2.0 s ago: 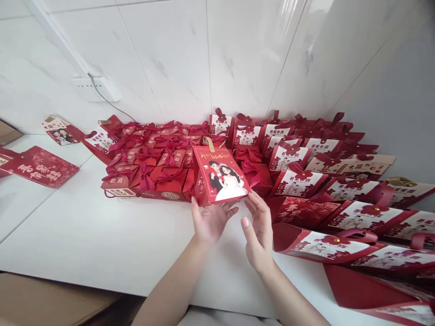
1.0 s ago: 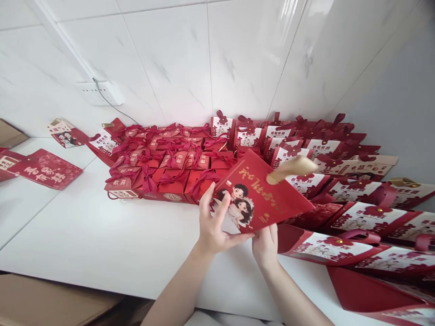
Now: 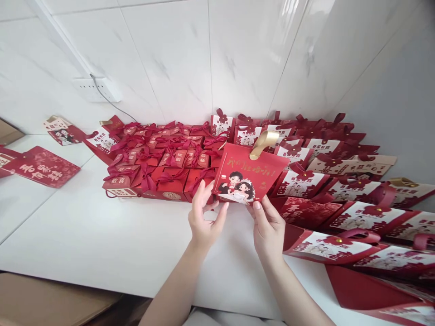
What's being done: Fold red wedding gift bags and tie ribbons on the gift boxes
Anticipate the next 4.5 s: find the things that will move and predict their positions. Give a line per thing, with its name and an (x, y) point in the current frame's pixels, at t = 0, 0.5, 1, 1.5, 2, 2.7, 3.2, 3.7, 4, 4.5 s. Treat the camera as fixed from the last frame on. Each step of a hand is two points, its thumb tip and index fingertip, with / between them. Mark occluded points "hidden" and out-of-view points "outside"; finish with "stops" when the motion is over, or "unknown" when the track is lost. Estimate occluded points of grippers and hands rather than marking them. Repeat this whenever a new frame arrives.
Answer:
red gift bag with gold handle and cartoon couple: (247, 175) (248, 193) (247, 191) (239, 186) (239, 176) (236, 179) (235, 186) (226, 208) (227, 196) (238, 196)
left hand: (227, 206)/(205, 182) (232, 214)/(211, 183) (226, 228)/(216, 194) (222, 212)/(220, 208) (225, 201)/(224, 198) (222, 195)/(221, 194) (195, 201)/(204, 190) (176, 187)/(205, 182) (195, 186)/(204, 179) (219, 201)/(219, 189)
right hand: (255, 203)/(257, 189) (258, 207)/(262, 196) (285, 219)/(264, 203) (262, 208)/(259, 219) (256, 198)/(251, 199) (257, 195)/(259, 197) (263, 204)/(267, 204) (261, 211)/(255, 210) (298, 200)/(270, 187) (272, 191)/(269, 191)

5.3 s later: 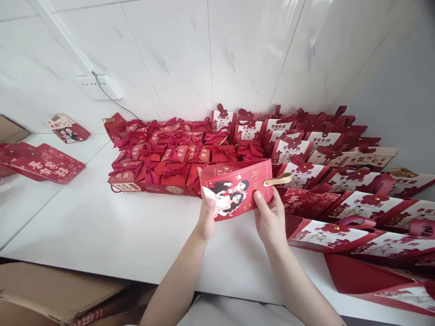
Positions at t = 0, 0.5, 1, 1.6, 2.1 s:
red gift bag with gold handle and cartoon couple: (237, 188) (243, 191) (245, 181) (235, 184) (231, 187)
left hand: (211, 196)/(215, 180) (215, 194)/(213, 172) (232, 208)/(215, 172) (243, 207)/(203, 170) (208, 191)/(209, 212)
right hand: (256, 191)/(259, 182) (261, 192)/(268, 185) (243, 209)/(259, 179) (243, 205)/(270, 186) (249, 204)/(255, 196)

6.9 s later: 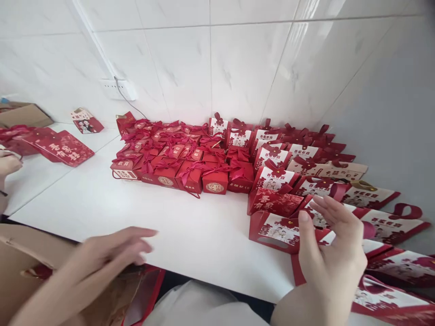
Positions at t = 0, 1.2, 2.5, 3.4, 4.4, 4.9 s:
red and white gift bag with window and red handle: (279, 232) (224, 181) (210, 175) (213, 172) (211, 167) (211, 167)
left hand: (158, 238)/(165, 233) (227, 163)/(229, 160) (211, 145)/(211, 156) (222, 158)/(215, 159) (214, 146)/(211, 151) (213, 146)/(211, 150)
right hand: (306, 217)/(335, 199) (233, 136)/(236, 129) (213, 153)/(218, 153) (220, 136)/(225, 146) (214, 148)/(216, 149) (212, 146)/(216, 150)

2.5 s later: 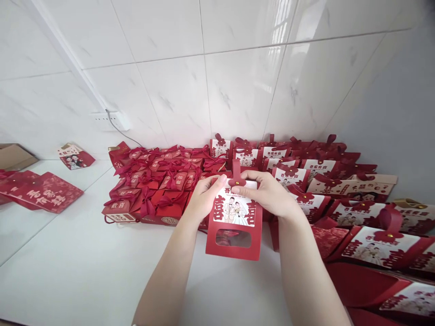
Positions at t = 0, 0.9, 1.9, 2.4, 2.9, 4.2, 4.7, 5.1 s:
red and white gift bag with window and red handle: (235, 219) (239, 216) (236, 211) (239, 214) (234, 213) (241, 201) (249, 180) (245, 166)
left hand: (227, 177)/(227, 189) (243, 193)/(234, 193) (234, 181)/(229, 185) (235, 182)/(231, 186) (233, 182)/(227, 183) (215, 172)/(229, 170) (233, 198)/(232, 179) (223, 180)/(225, 171)
right hand: (232, 189)/(237, 186) (240, 168)/(245, 178) (236, 184)/(235, 183) (235, 185)/(238, 186) (230, 184)/(235, 185) (254, 160)/(251, 168) (283, 151)/(275, 157) (273, 156)/(264, 150)

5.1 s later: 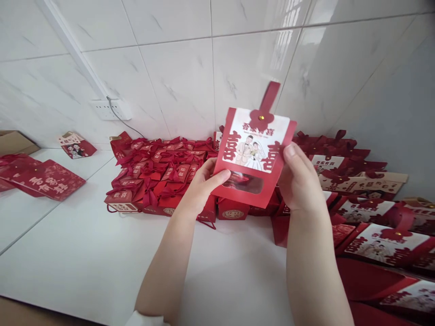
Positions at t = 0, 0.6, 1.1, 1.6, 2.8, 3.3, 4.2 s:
red and white gift bag with window and red handle: (253, 157) (252, 149) (245, 149) (244, 149) (246, 139) (243, 146) (231, 145)
left hand: (229, 171)/(231, 162) (211, 168)/(222, 154) (214, 159)/(224, 153) (218, 162)/(226, 154) (218, 171)/(226, 153) (218, 158)/(230, 157) (211, 158)/(206, 157)
right hand: (284, 147)/(274, 141) (274, 171)/(262, 145) (269, 158)/(256, 144) (268, 161)/(258, 138) (276, 161)/(269, 130) (273, 155)/(266, 135) (265, 151)/(258, 162)

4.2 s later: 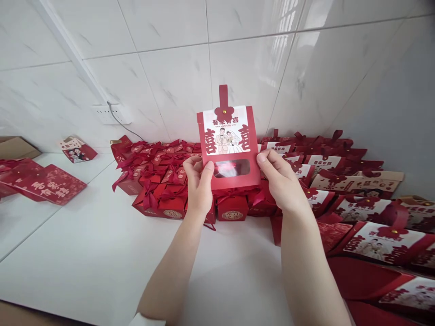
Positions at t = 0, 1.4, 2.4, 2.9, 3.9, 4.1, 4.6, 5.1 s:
red and white gift bag with window and red handle: (228, 148) (237, 159) (254, 164) (230, 150) (236, 162) (230, 164) (216, 161) (224, 161)
left hand: (209, 161)/(204, 160) (213, 163)/(226, 161) (228, 190)/(245, 162) (234, 176)/(211, 145) (218, 162)/(220, 166) (210, 160)/(216, 159) (195, 157)/(200, 157) (199, 156)/(208, 164)
right hand: (261, 153)/(255, 164) (261, 151)/(263, 172) (265, 148)/(253, 158) (248, 159)/(260, 174) (258, 155)/(264, 169) (257, 154)/(254, 158) (220, 185)/(229, 144) (229, 173)/(233, 160)

